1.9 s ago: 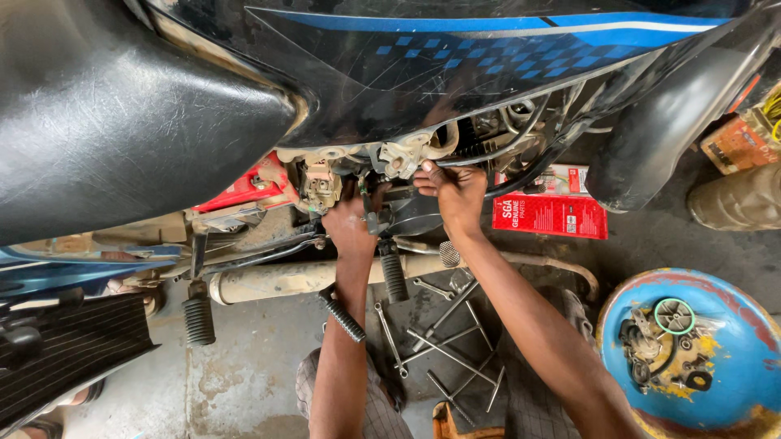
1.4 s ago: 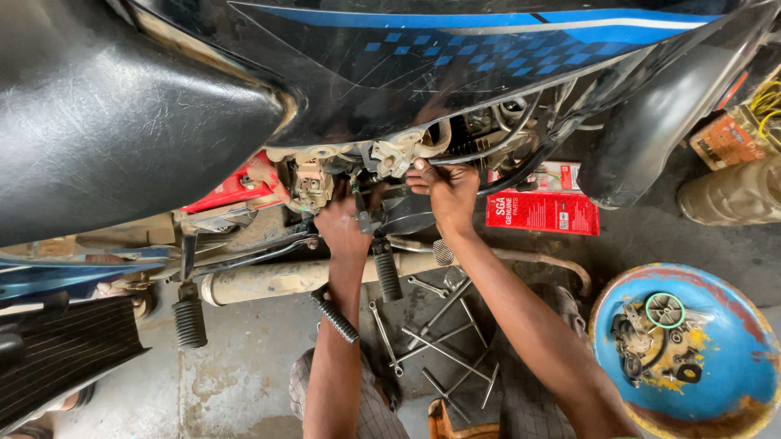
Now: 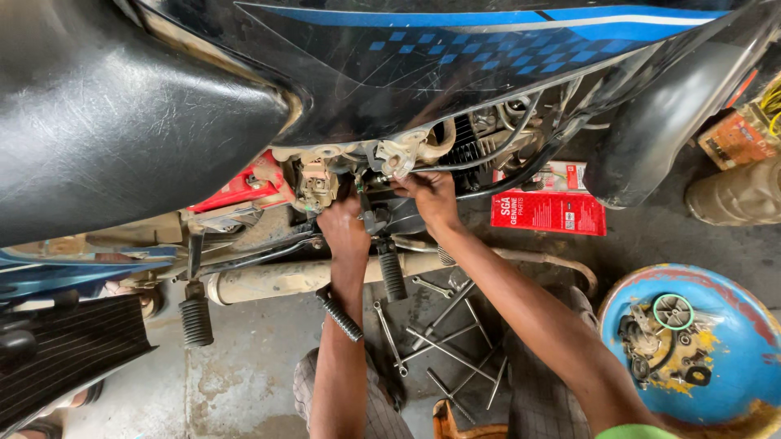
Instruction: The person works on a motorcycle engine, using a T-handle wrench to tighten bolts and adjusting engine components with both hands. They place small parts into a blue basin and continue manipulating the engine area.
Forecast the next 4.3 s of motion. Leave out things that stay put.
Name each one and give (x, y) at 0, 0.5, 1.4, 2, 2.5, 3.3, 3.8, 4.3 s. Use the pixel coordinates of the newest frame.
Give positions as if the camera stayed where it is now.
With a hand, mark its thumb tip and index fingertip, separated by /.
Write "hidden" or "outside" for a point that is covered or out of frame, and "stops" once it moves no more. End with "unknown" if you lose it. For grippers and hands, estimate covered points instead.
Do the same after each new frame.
left hand: (362, 202)/(360, 204) (371, 193)/(364, 195) (377, 185)/(374, 187) (379, 190)/(374, 187) (378, 183)/(367, 189) (381, 184)/(368, 186) (375, 187)/(370, 197) (380, 184)/(365, 179)

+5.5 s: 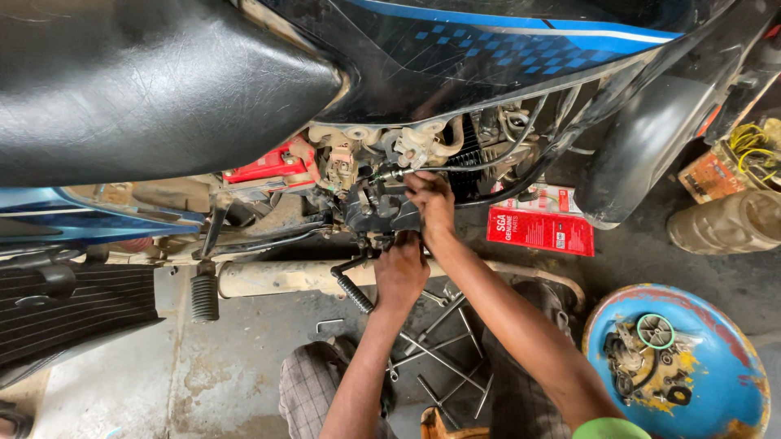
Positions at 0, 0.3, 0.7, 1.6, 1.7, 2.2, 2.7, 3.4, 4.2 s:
left hand: (418, 257)/(414, 243) (422, 260)/(416, 248) (434, 268)/(426, 250) (430, 268)/(430, 255) (431, 273)/(428, 258) (428, 270)/(430, 250) (429, 270)/(431, 250) (430, 273)/(429, 258) (397, 187)/(384, 170)
right hand: (418, 195)/(421, 173) (419, 197)/(420, 174) (426, 196)/(423, 174) (419, 194)/(416, 181) (418, 193)/(414, 179) (417, 197)/(411, 177) (418, 200)/(411, 179) (413, 189)/(411, 177) (420, 175)/(414, 175)

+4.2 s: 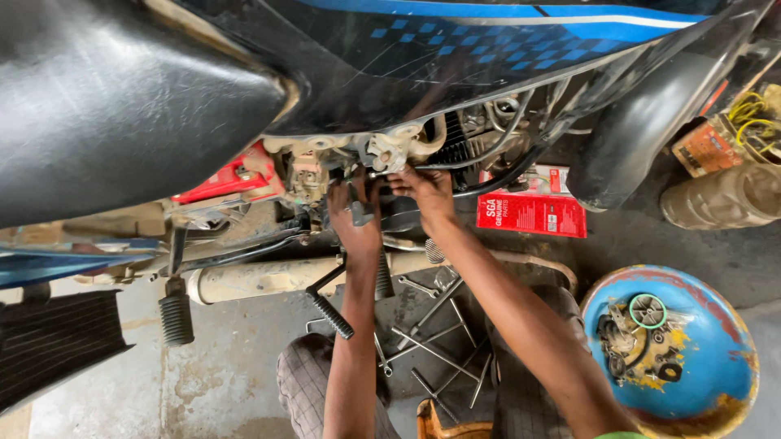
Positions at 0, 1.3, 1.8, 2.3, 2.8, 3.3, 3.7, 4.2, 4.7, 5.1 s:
cable with dark rubber terminal boot: (358, 213) (361, 196) (357, 167) (376, 182) (365, 155) (349, 180) (376, 191) (351, 188) (337, 180) (327, 201)
left hand: (377, 183)/(361, 166) (377, 210)/(376, 201) (363, 186)/(350, 201) (370, 205)/(365, 193) (330, 199)/(334, 199) (363, 193)/(354, 199) (390, 207)/(375, 210) (355, 197)/(342, 204) (325, 184)/(315, 182) (337, 202)/(317, 186)
right hand: (401, 166)/(396, 166) (406, 181)/(398, 182) (385, 187)/(375, 154) (375, 201)/(369, 163) (373, 167)/(376, 152) (376, 191)/(364, 172) (393, 183)/(362, 162) (378, 179)/(361, 166) (356, 187)/(351, 181) (355, 193)/(349, 183)

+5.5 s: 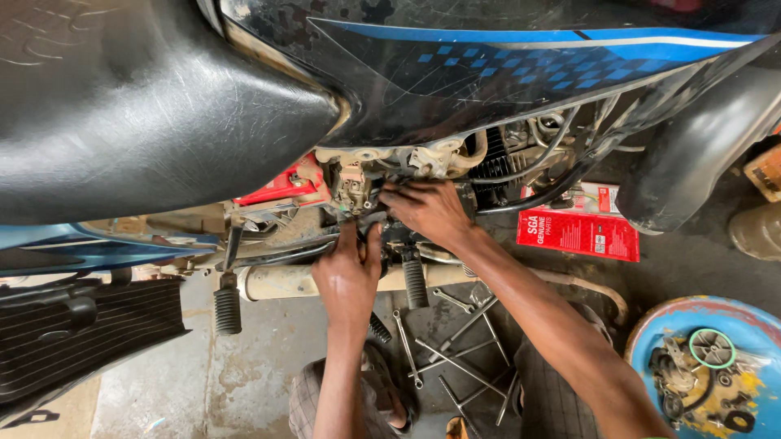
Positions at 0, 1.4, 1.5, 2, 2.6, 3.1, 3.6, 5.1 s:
cable with dark rubber terminal boot: (372, 219) (371, 197) (378, 196) hidden hidden (376, 216) stops
left hand: (376, 225)/(360, 237) (392, 202)/(365, 216) (395, 204)/(370, 213) (448, 239)/(426, 229) (440, 266)/(430, 263) (347, 272)/(347, 271) (481, 376)/(482, 334) (297, 375)/(289, 377)
right hand: (395, 206)/(385, 195) (394, 204)/(381, 180) (400, 203)/(383, 177) (419, 191)/(418, 195) (424, 191)/(411, 180) (485, 230)/(481, 200) (551, 329)/(477, 333) (510, 351)/(507, 336)

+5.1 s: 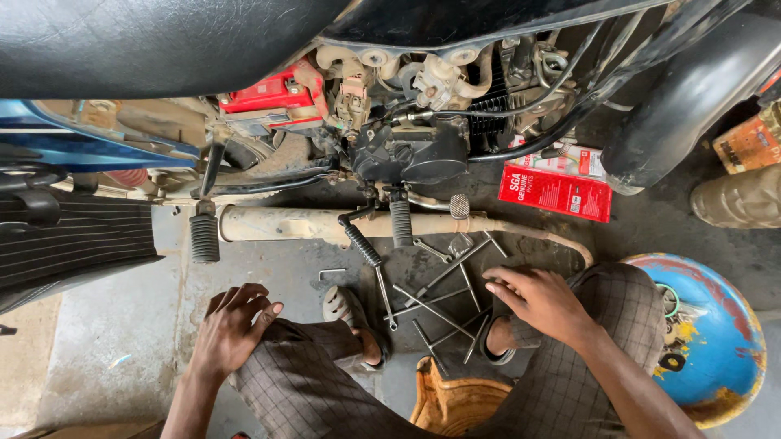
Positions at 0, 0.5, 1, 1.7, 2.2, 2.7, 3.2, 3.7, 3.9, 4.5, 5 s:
left hand: (277, 307)/(268, 311) (282, 313)/(271, 319) (274, 323)/(266, 327) (284, 318)/(279, 321) (277, 327)/(285, 323) (270, 332)/(268, 330) (271, 332)/(269, 336) (267, 329)/(263, 340) (266, 332)/(263, 341) (252, 313)/(244, 311) (209, 352)/(208, 354)
right hand: (490, 289)/(488, 276) (493, 292)/(491, 279) (493, 291)/(491, 278) (491, 289)/(489, 276) (492, 291)/(491, 277) (494, 293)/(494, 279) (495, 294)/(495, 280) (494, 297)/(494, 283) (493, 297)/(492, 282) (522, 272)/(528, 268) (516, 276)/(522, 269)

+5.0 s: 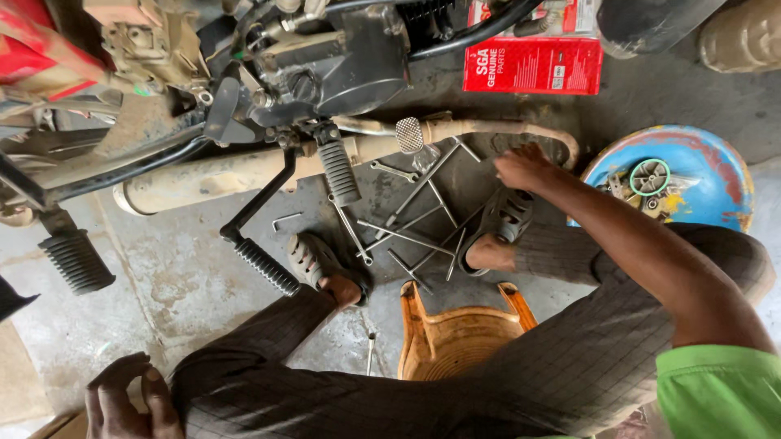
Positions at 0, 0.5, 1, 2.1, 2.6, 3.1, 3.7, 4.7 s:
left hand: (147, 377)/(146, 379) (157, 359)/(153, 359) (176, 342)/(168, 343) (374, 211)/(371, 197) (369, 206)/(366, 191) (371, 211)/(364, 190) (353, 199)/(351, 187) (101, 319)/(107, 310)
right hand: (490, 176)/(496, 165) (330, 163)/(333, 163) (353, 163)/(368, 153) (524, 190)/(527, 170) (555, 130)/(565, 109) (574, 133)/(575, 125) (594, 123)/(607, 127) (610, 121)/(608, 119)

